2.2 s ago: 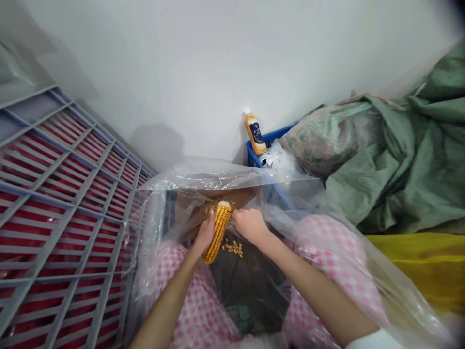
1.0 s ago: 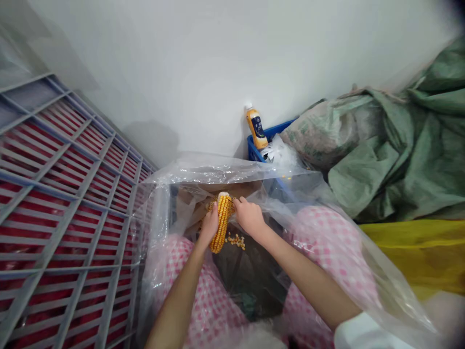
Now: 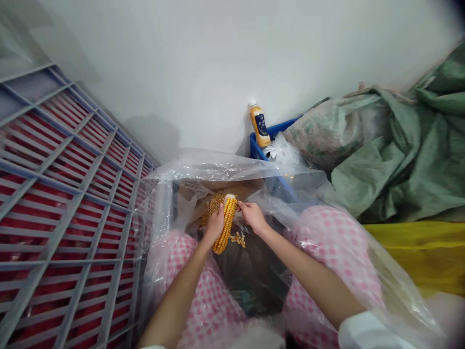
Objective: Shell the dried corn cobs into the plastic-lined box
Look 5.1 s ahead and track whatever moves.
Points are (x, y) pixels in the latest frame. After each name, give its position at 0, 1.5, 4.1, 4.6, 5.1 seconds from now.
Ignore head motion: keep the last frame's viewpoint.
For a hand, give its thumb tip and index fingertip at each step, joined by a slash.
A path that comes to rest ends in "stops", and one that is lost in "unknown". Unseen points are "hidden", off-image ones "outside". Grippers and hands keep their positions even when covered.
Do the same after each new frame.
right hand: (240, 201)/(236, 212) (247, 204)/(248, 209) (245, 202)/(245, 212) (245, 204)/(243, 216) (246, 201)/(248, 208)

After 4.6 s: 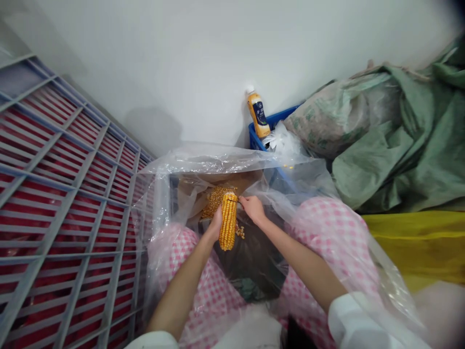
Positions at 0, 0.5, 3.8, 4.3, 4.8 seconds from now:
left hand: (223, 204)/(237, 213) (222, 200)/(232, 210) (219, 197)/(227, 205) (223, 198)/(238, 207) (216, 198)/(227, 202)

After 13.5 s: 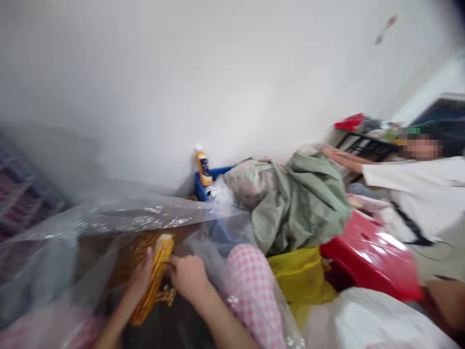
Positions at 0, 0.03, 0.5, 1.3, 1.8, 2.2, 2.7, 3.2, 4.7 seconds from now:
dried yellow corn cob: (155, 278) (154, 279) (156, 277) (149, 264) (149, 262) (150, 263) (151, 266) (154, 260) (146, 264)
green-handled metal pick: (169, 263) (169, 264) (168, 265) (161, 264) (159, 263) (162, 266) stops
left hand: (152, 250)/(159, 254) (152, 250)/(159, 254) (149, 254)/(155, 256) (136, 250)/(148, 248) (133, 251)/(146, 245) (137, 253)/(147, 248) (138, 253)/(149, 249) (141, 254)/(150, 251) (133, 250)/(144, 247)
right hand: (170, 268)/(170, 268) (171, 268)/(169, 268) (171, 267)/(170, 273) (165, 268)/(165, 276) (160, 266)/(159, 276) (165, 273)/(163, 277) (164, 268)/(161, 274) (168, 271)/(163, 276) (164, 273)/(166, 280)

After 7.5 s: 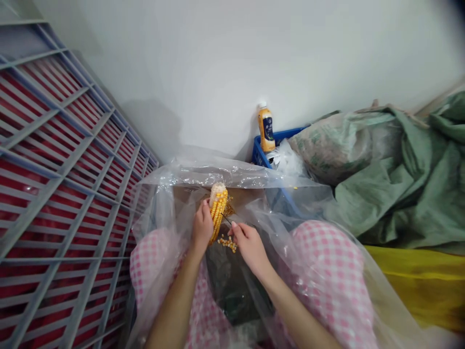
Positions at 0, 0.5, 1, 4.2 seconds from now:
dried yellow corn cob: (217, 211) (217, 213) (218, 212) (231, 228)
green-handled metal pick: (230, 223) (230, 224) (231, 225) (245, 272)
left hand: (205, 202)/(212, 199) (205, 204)/(212, 200) (206, 204)/(214, 200) (210, 213)/(235, 220)
right hand: (233, 223)/(230, 236) (233, 228)/(232, 235) (232, 230)/(233, 232) (248, 267)/(243, 290)

